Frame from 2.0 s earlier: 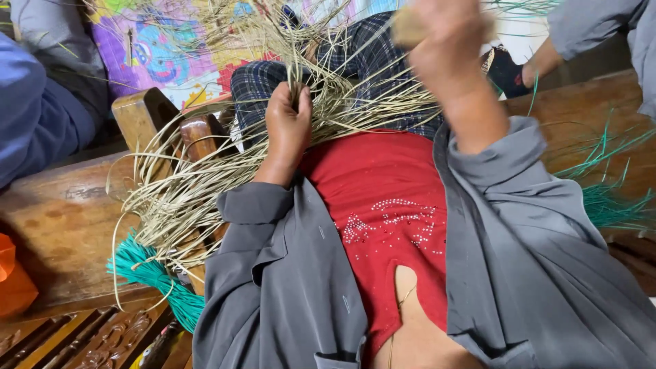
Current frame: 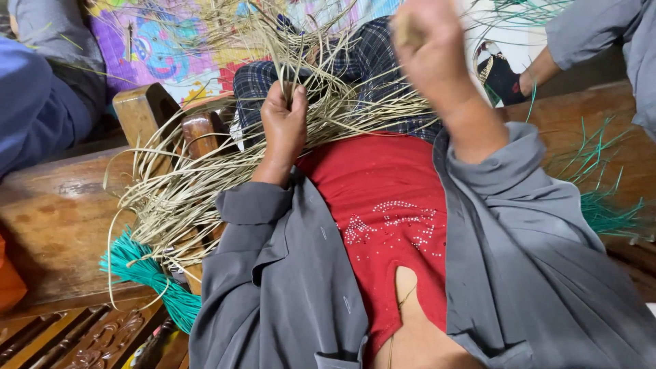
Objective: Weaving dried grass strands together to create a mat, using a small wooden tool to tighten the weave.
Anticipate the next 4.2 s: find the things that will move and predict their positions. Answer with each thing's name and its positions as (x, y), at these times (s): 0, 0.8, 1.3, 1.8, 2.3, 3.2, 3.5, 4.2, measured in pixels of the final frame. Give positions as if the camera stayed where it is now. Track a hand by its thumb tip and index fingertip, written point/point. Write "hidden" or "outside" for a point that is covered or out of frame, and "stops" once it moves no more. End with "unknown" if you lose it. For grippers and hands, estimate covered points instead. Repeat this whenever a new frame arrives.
small flat wooden tool: hidden (351, 92) (360, 70) (350, 83) (358, 89) (441, 34) (387, 72) (379, 67)
small bunch of dried grass strands: (287, 76) (323, 71) (319, 72) (305, 72) (318, 78) (331, 92) (325, 83) (327, 90)
left hand: (300, 87)/(300, 99) (330, 88)/(330, 95) (331, 86)/(332, 93) (323, 80)/(322, 83) (320, 104)/(309, 107) (332, 113)/(324, 120) (325, 102)/(312, 113) (328, 109)/(321, 116)

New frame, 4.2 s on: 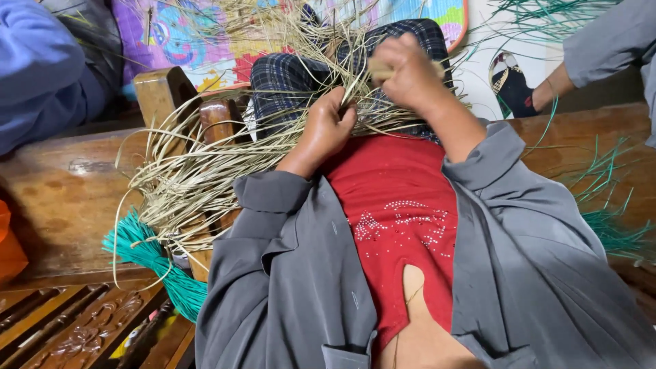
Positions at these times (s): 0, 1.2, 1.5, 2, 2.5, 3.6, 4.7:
small flat wooden tool: (404, 70) (410, 70) (449, 49) (418, 61) (391, 88) (393, 50) (468, 37)
small bunch of dried grass strands: (351, 88) (348, 81) (337, 74) (306, 63) (334, 79) (317, 80) (223, 74)
left hand: (350, 108)/(343, 114) (346, 103)/(338, 108) (333, 96)/(325, 102) (308, 77)/(313, 68) (340, 98)/(350, 86) (343, 94)/(336, 101) (248, 83)/(241, 87)
right hand: (385, 71)/(382, 83) (386, 77)/(384, 71) (417, 51)/(423, 49) (383, 52)/(391, 59) (371, 95)/(367, 91) (384, 58)/(398, 59) (459, 41)/(472, 44)

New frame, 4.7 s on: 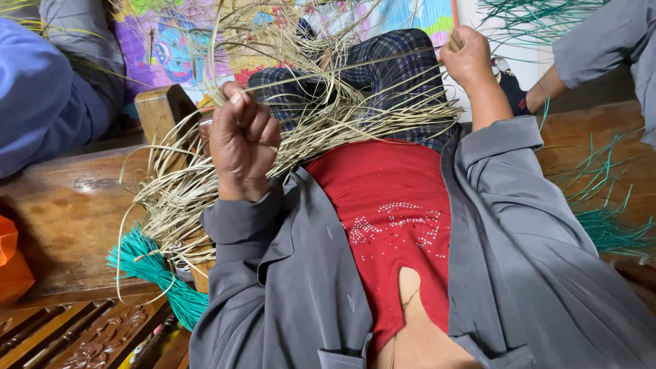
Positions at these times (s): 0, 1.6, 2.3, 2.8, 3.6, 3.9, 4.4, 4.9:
small flat wooden tool: (456, 43) (431, 41) (362, 103) (482, 20) (429, 37) (360, 81) (369, 93) (576, 24)
small bunch of dried grass strands: (217, 90) (263, 86) (339, 91) (268, 83) (296, 77) (315, 83) (325, 86) (247, 72)
left hand: (242, 97)/(235, 102) (283, 86)/(284, 83) (341, 117)/(334, 119) (298, 95)/(286, 99) (309, 83)/(324, 86) (324, 91)/(336, 103) (334, 96)/(343, 105) (259, 79)/(267, 74)
right hand: (448, 47)/(460, 49) (429, 39)/(433, 27) (352, 107)/(354, 102) (470, 25)/(481, 31) (414, 35)/(419, 41) (337, 89)/(336, 87) (340, 79)/(345, 82) outside

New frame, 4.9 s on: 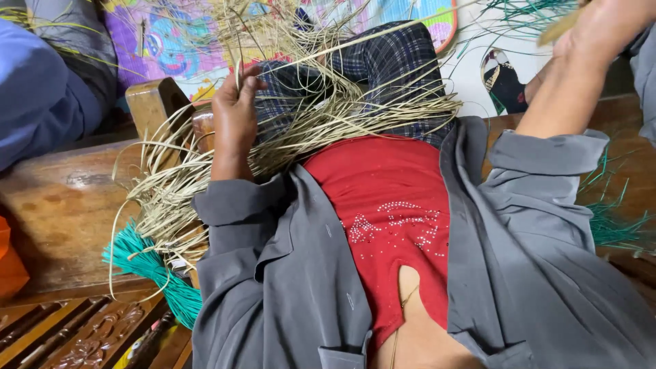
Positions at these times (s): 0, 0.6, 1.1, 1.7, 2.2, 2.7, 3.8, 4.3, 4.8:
small flat wooden tool: (574, 21) (374, 93) (383, 90) (392, 70) (459, 10) (501, 12) (373, 100) (359, 103) (423, 34)
small bunch of dried grass strands: (240, 70) (319, 97) (327, 98) (336, 98) (263, 88) (197, 97) (334, 90) (337, 92) (320, 95)
left hand: (252, 77)/(261, 71) (328, 107)/(328, 122) (329, 112)/(315, 125) (336, 114)/(320, 132) (286, 108)/(278, 119) (207, 99)/(204, 113) (340, 108)/(333, 107) (345, 111)/(342, 112) (338, 113)/(335, 117)
right hand: outside (349, 94)/(337, 91) (343, 97)/(345, 93) (368, 64)/(367, 72) (444, 11)/(443, 10) (493, 6)/outside (349, 112)/(352, 101) (345, 116)/(351, 105) (416, 41)/(417, 41)

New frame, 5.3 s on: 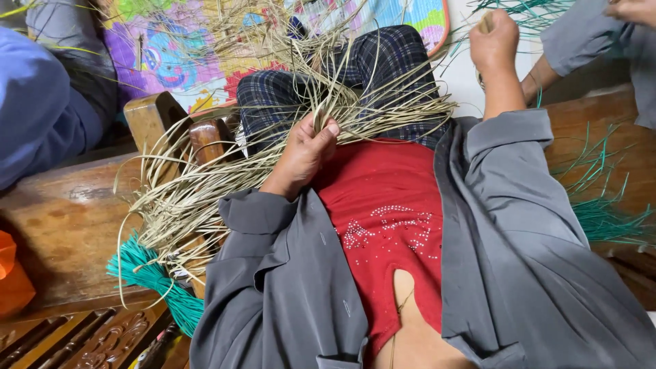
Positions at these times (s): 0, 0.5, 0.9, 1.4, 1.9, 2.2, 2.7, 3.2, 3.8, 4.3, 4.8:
small flat wooden tool: (488, 23) (518, 49) (518, 56) (361, 109) (421, 43) (513, 15) (499, 31) (573, 12) outside (372, 86) (370, 88)
small bunch of dried grass strands: (323, 109) (238, 106) (173, 101) (333, 97) (337, 101) (315, 96) (312, 103) (286, 97) (285, 94) (309, 94) (318, 97)
left hand: (336, 126)/(332, 131) (256, 117)/(250, 123) (187, 112)/(189, 123) (338, 115)/(336, 115) (334, 122)/(338, 125) (320, 112)/(315, 121) (317, 119)/(318, 124) (295, 108)/(294, 116) (294, 100)/(294, 98) (314, 108)/(309, 125) (319, 108)/(324, 120)
right hand: (478, 27)/(488, 32) (512, 54)/(520, 57) (517, 57)/(523, 52) (347, 106)/(344, 102) (409, 46)/(413, 54) (499, 16)/(506, 31) (485, 30)/(479, 36) (558, 11)/(551, 10) outside (341, 90)/(328, 87) (346, 90)/(334, 83)

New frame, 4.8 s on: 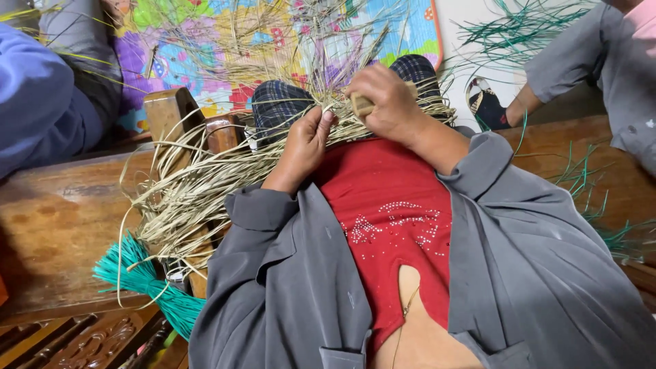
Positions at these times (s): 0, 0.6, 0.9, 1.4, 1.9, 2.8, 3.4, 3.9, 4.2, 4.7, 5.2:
small flat wooden tool: (377, 99) (386, 88) (419, 51) (458, 40) (440, 46) (450, 51) (449, 71) (382, 111) (428, 62) (495, 61) (562, 59)
small bunch of dried grass strands: (329, 105) (346, 114) (337, 115) (162, 102) (185, 92) (330, 111) (329, 110) (339, 122) (341, 126) hidden hidden
left hand: (330, 114)/(333, 127) (346, 126)/(342, 142) (323, 129)/(327, 150) (143, 111)/(162, 120) (194, 105)/(198, 83) (337, 127)/(329, 136) (336, 127)/(331, 122) (340, 137)/(334, 142) (336, 140)/(326, 150) (289, 129)/(295, 141) (301, 127)/(305, 135)
right hand: (355, 100)/(345, 93) (370, 89)/(364, 95) (408, 46)/(406, 50) (451, 40)/(453, 45) (432, 52)/(433, 56) (447, 49)/(448, 54) (436, 66)/(435, 32) (341, 130)/(344, 124) (400, 57)/(395, 63) unknown

